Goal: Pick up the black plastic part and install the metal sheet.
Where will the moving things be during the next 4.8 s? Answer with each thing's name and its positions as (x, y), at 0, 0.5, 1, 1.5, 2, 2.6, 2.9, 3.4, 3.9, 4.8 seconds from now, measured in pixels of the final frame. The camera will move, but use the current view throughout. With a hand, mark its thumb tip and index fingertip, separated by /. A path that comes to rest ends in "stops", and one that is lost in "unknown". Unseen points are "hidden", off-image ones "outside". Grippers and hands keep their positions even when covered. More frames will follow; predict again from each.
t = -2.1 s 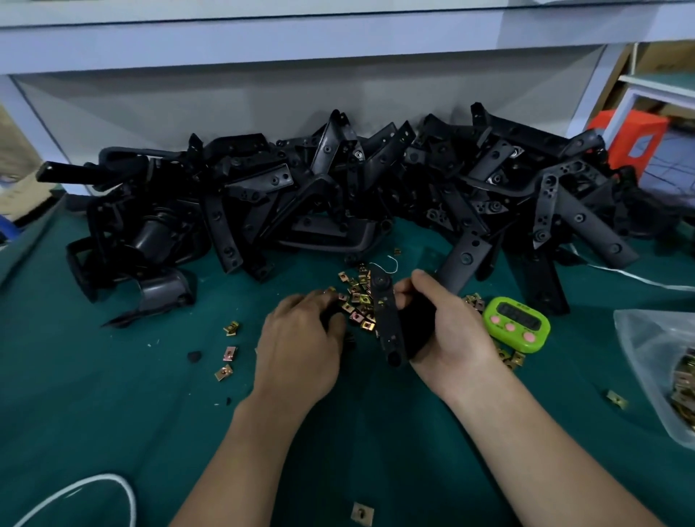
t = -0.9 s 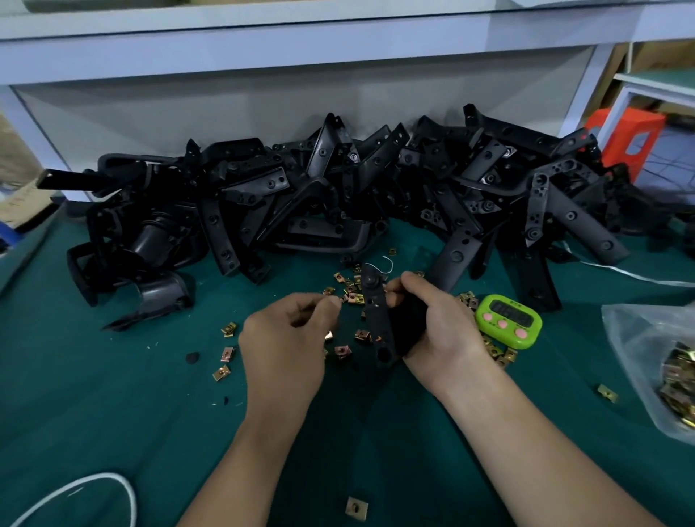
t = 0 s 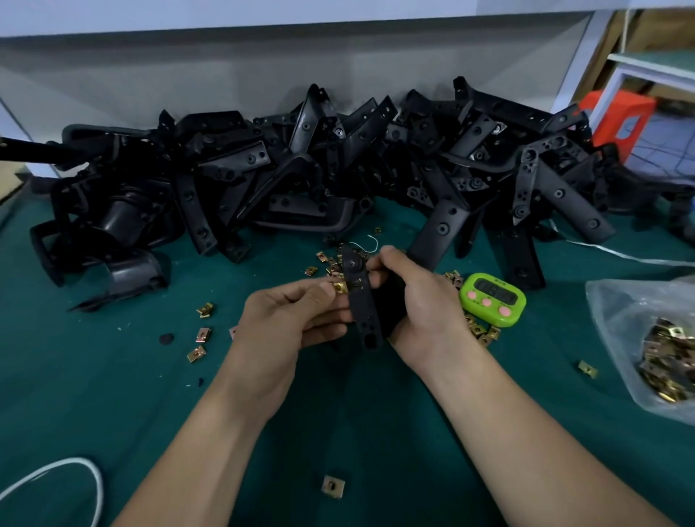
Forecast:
black angled plastic bracket: (390, 296) (388, 295) (385, 297) (388, 299) (387, 298) (415, 285) stops
brass-colored metal clip: (340, 287) (341, 290) (342, 293) (351, 292) (360, 292) (386, 266) stops
left hand: (334, 283)/(351, 284) (332, 284)/(351, 292) (332, 286)/(355, 289) (338, 286)/(358, 297) (350, 286)/(363, 285) (355, 324)/(356, 308) (340, 309)/(347, 306) (324, 278)/(324, 268) (346, 319)/(359, 290) (353, 306)/(364, 292)
right hand: (376, 247)/(367, 265) (371, 247)/(363, 267) (370, 246)/(365, 270) (376, 247)/(372, 274) (374, 249)/(370, 273) (403, 238)/(399, 256) (405, 240)/(402, 256) (406, 239)/(401, 255) (407, 239)/(404, 255) (405, 240)/(399, 257)

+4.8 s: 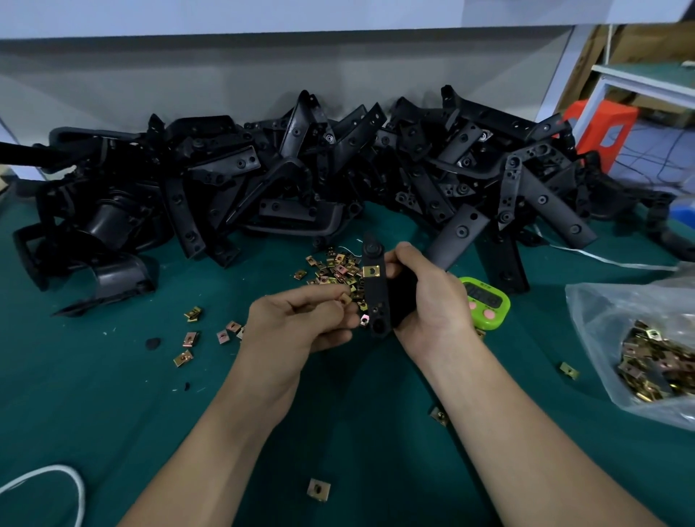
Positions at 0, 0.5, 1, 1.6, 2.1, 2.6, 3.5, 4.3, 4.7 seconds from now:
black angled plastic bracket: (401, 291) (399, 291) (400, 292) (401, 291) (401, 292) (400, 292) (388, 302) (386, 300) (383, 307)
brass-colored metal clip: (371, 272) (369, 273) (370, 273) (372, 274) (372, 276) (372, 278) (359, 294) (360, 286) (373, 289)
brass-colored metal clip: (347, 304) (348, 306) (363, 309) (364, 311) (364, 313) (367, 317) (373, 332) (371, 329) (381, 333)
left hand: (340, 309)/(351, 296) (345, 301)/(348, 302) (365, 310)/(365, 294) (362, 316)/(361, 306) (363, 319)/(362, 307) (365, 323)/(365, 311) (369, 340)/(365, 309) (377, 330)/(369, 271) (372, 320)/(377, 283)
right hand: (392, 244)/(386, 261) (389, 244)/(383, 261) (389, 241)/(383, 260) (392, 240)/(386, 258) (389, 241)/(385, 260) (386, 243)/(383, 262) (381, 251)/(375, 274) (363, 256)/(370, 278) (354, 273)/(357, 290)

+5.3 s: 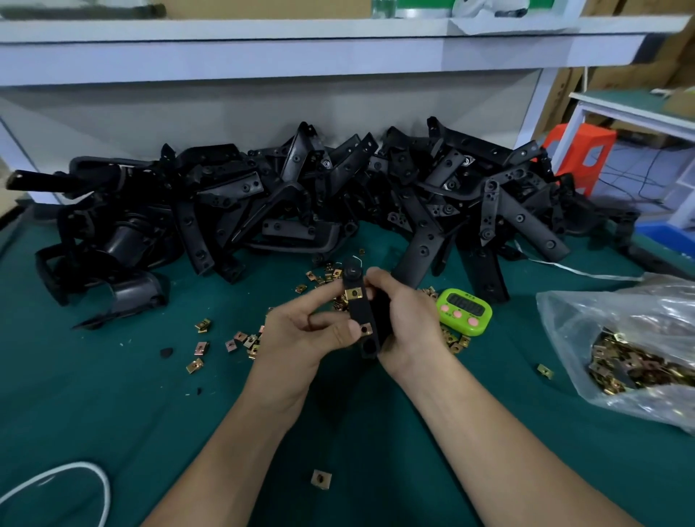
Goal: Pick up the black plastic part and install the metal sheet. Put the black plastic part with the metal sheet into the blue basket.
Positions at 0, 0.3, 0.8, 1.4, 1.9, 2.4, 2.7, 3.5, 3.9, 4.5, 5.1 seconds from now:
black angled plastic bracket: (378, 308) (391, 294) outside outside hidden hidden hidden hidden hidden hidden hidden
brass-colored metal clip: (354, 293) (364, 277) outside hidden hidden hidden hidden hidden hidden hidden hidden
brass-colored metal clip: (366, 329) (376, 316) hidden hidden hidden hidden hidden hidden hidden hidden hidden
black angled plastic bracket: hidden hidden hidden hidden hidden hidden hidden (354, 278) (352, 277) (376, 289) (377, 291)
left hand: (364, 325)/(356, 274) (376, 312)/(367, 264) outside outside (513, 215)/(545, 193) (283, 303)/(274, 287) (293, 317)/(297, 315) (299, 289)/(292, 253) (326, 298)/(320, 274) (296, 316)/(306, 313) (315, 295)/(327, 305)
right hand: (363, 271)/(364, 285) (376, 253)/(376, 270) outside outside (603, 234)/(583, 235) (410, 250)/(422, 219) (436, 230)/(415, 194) (394, 297)/(376, 288) (361, 326)/(371, 288) (376, 312)/(382, 303) (377, 316)/(382, 305)

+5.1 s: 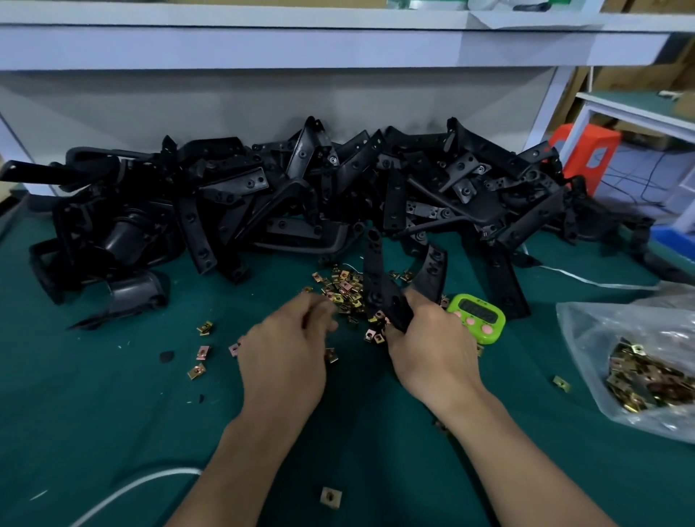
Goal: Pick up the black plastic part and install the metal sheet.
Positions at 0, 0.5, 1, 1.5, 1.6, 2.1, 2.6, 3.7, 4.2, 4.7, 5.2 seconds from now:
black angled plastic bracket: (388, 296) (375, 304) (374, 305) (375, 307) (375, 306) (372, 308) (374, 307) (372, 313) (371, 311) (405, 286) (397, 293)
copper-colored metal clip: hidden hidden (316, 299) (318, 310) (319, 311) (321, 313) (321, 311) (327, 317) (353, 288) (376, 263) (368, 270)
left hand: (325, 300)/(337, 310) (316, 315)/(323, 292) (311, 301)/(319, 300) (318, 324)/(321, 295) (319, 329)/(319, 290) (320, 334)/(322, 291) (315, 321)/(327, 293) (328, 316)/(321, 306) (338, 315)/(325, 307) (345, 330)/(356, 289) (364, 344)/(368, 329)
right hand: (388, 321)/(393, 310) (386, 331)/(387, 313) (404, 332)/(398, 323) (405, 332)/(391, 319) (406, 334)/(392, 321) (409, 336)/(395, 322) (413, 332)/(401, 318) (436, 338)/(404, 320) (434, 339)/(407, 327) (428, 317)/(427, 308) (418, 322)/(413, 311)

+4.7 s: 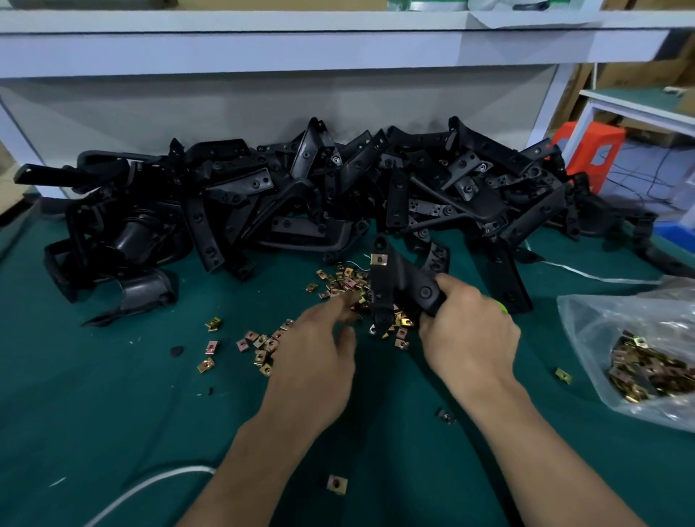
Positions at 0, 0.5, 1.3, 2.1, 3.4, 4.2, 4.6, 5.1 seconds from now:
black angled plastic bracket: (408, 281) (401, 289) (399, 291) (399, 293) (397, 297) (394, 299) (379, 315) (390, 300)
copper-colored metal clip: (379, 260) (372, 266) (367, 271) (365, 276) (363, 284) (360, 294) (340, 325) (354, 293)
brass-colored metal clip: hidden hidden hidden (356, 320) (363, 322) (366, 332) stops
left hand: (349, 324)/(360, 284) (368, 339)/(372, 324) (344, 309)/(352, 312) (364, 332)/(355, 304) (359, 325)/(360, 305) (366, 339)/(361, 316) (364, 366)/(363, 353) (364, 335)/(374, 316)
right hand: (431, 312)/(429, 303) (421, 318)/(416, 306) (421, 322)/(416, 306) (425, 323)/(416, 308) (430, 324)/(414, 309) (448, 324)/(415, 304) (434, 326)/(406, 315) (432, 333)/(408, 309)

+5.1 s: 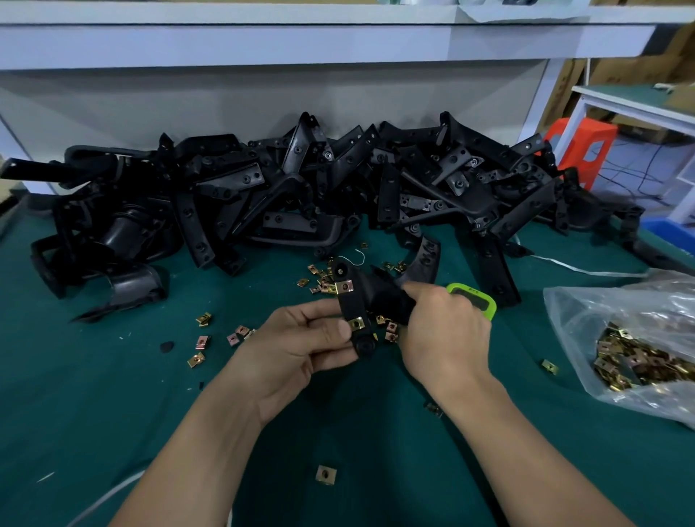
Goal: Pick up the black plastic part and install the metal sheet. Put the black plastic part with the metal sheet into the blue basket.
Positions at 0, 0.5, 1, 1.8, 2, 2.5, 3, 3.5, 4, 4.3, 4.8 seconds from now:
black angled plastic bracket: (379, 293) (382, 291) (509, 283) outside hidden hidden hidden hidden hidden hidden hidden
copper-colored metal clip: (344, 287) (345, 278) (454, 266) hidden hidden hidden hidden hidden hidden hidden hidden
brass-colored metal clip: (356, 324) (356, 313) (452, 315) hidden hidden hidden hidden hidden hidden hidden hidden
black angled plastic bracket: (492, 272) (492, 272) hidden hidden hidden hidden (485, 199) (397, 270) (376, 337) (391, 354) (382, 324)
left hand: (353, 328)/(363, 310) (350, 308)/(360, 303) (448, 262)/(483, 287) outside outside (364, 218)/(380, 206) (241, 306)/(257, 295) (300, 329)/(316, 315) (285, 323)/(299, 300) (287, 310)/(304, 295) (290, 352)/(294, 344)
right hand: (421, 326)/(398, 302) (427, 320)/(402, 297) (581, 331)/(570, 318) outside outside (521, 226)/(513, 205) (466, 251)/(465, 205) (373, 283)/(360, 278) (341, 333)/(335, 331) (364, 382)/(378, 346) (384, 335)/(373, 302)

